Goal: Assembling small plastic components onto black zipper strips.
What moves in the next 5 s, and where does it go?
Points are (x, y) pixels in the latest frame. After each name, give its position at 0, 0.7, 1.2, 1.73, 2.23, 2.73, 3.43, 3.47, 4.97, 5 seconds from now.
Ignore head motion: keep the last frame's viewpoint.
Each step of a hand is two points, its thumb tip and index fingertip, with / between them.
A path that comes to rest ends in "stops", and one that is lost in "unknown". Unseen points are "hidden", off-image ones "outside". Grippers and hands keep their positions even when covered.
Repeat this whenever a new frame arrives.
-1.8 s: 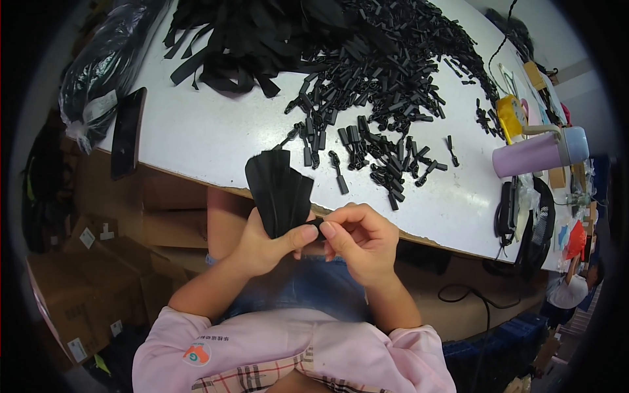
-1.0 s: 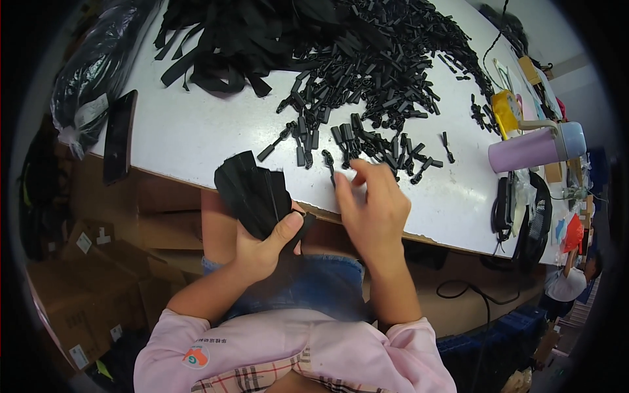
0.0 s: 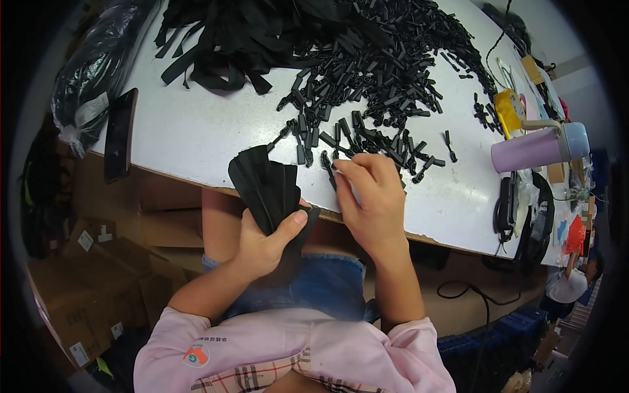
bundle of black zipper strips: (268, 193) (266, 192) (274, 204) (265, 198) (262, 195) (265, 196) (257, 197) (247, 197) (266, 190) (267, 189)
black zipper slider with pull tab: (329, 171) (317, 176) stops
black zipper slider with pull tab: (337, 140) (348, 170) (322, 202) (326, 195) (318, 212) hidden hidden hidden hidden hidden
left hand: (302, 215)/(303, 204) (302, 211)/(304, 201) (312, 218)/(313, 205) (314, 219)/(315, 205) (308, 219)/(308, 198) (310, 220)/(316, 200) (304, 217)/(298, 213) (295, 209)/(291, 209) (307, 221)/(306, 214) (304, 215)/(304, 212)
right hand: (349, 177)/(350, 168) (348, 170)/(348, 162) (330, 214)/(339, 198) (324, 216)/(330, 201) (323, 222)/(327, 216) (322, 222)/(322, 220) (304, 239)/(311, 235) (297, 249)/(304, 243) (348, 189)/(352, 180) (358, 178)/(363, 168)

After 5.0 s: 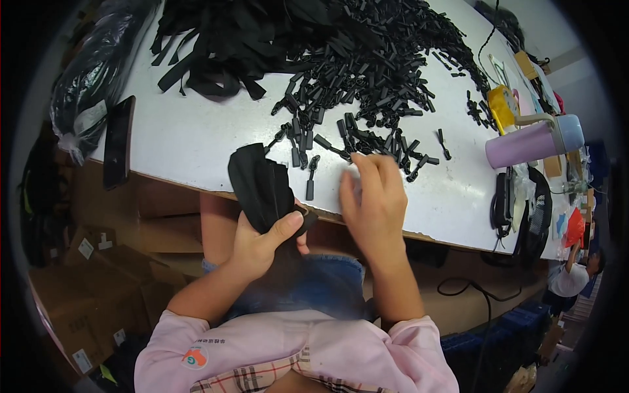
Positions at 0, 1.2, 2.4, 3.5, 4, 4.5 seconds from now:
bundle of black zipper strips: (263, 192) (266, 199) (268, 200) (265, 190) (286, 198) (290, 207)
black zipper slider with pull tab: (331, 147) (310, 194) (316, 211) hidden hidden hidden
left hand: (300, 216)/(300, 213) (308, 216)/(308, 204) (307, 217)/(313, 201) (296, 210)/(297, 206) (312, 249)/(310, 213) (314, 234)/(322, 225)
right hand: (353, 178)/(357, 168) (322, 214)/(325, 209) (317, 220)/(321, 217) (293, 243)/(294, 229) (341, 226)/(343, 213) (325, 226)/(322, 213)

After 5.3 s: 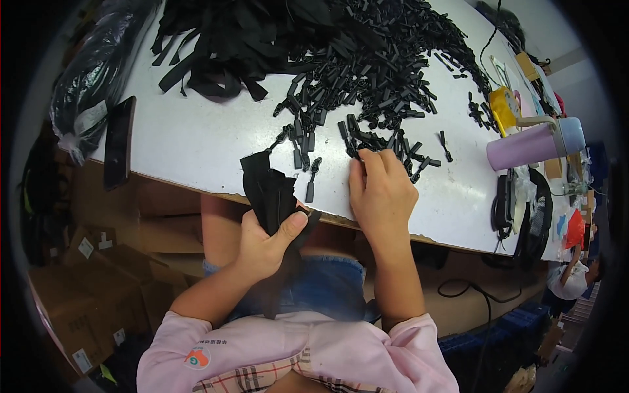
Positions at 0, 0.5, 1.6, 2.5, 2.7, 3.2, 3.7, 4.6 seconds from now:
bundle of black zipper strips: (270, 196) (278, 207) (279, 204) (279, 207) (267, 206) (284, 211) (282, 218) (282, 206)
black zipper slider with pull tab: (347, 140) (318, 206) (323, 220) (321, 221) (312, 207) (326, 212) (326, 209) (328, 219)
left hand: (304, 217)/(304, 213) (315, 224)/(312, 210) (314, 227)/(319, 211) (314, 229)/(315, 211) (313, 231)/(310, 211) (316, 233)/(317, 222) (320, 243)/(319, 226) (294, 259)/(312, 236)
right hand: (359, 163)/(366, 158) (329, 222)/(334, 211) (326, 231)/(331, 233) (322, 228)/(317, 226) (322, 232)/(323, 223) (323, 234)/(328, 223) (325, 239)/(329, 228) (325, 231)/(329, 216)

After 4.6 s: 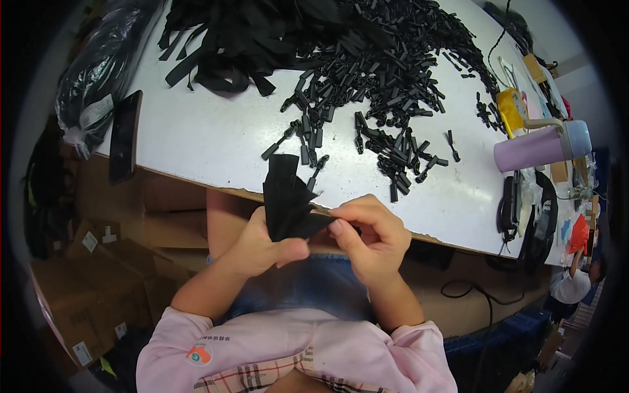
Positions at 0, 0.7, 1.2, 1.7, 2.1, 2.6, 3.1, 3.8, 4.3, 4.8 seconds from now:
bundle of black zipper strips: (288, 201) (271, 212) (269, 190) (276, 193) (277, 203) (269, 202) (276, 182) (280, 192) (299, 198) (297, 197)
black zipper slider with pull tab: (359, 137) (359, 137) (359, 137) (361, 140) (321, 202) (319, 206) (344, 157) (345, 158) (332, 200) (331, 198)
left hand: (299, 256)/(318, 232) (310, 234)/(309, 220) (300, 210)/(302, 204) (310, 213)/(308, 205) (316, 220)/(315, 208) (312, 214)/(311, 193) (312, 195)/(308, 178) (314, 210)/(309, 200) (328, 221)/(328, 210) (324, 221)/(326, 207)
right hand: (331, 228)/(335, 213) (321, 231)/(321, 231) (351, 171)/(364, 156) (360, 167)/(365, 157) (336, 220)/(333, 209) (325, 221)/(331, 212) (331, 206)/(330, 193) (358, 178)/(363, 170) (337, 212)/(341, 206) (335, 212)/(341, 208)

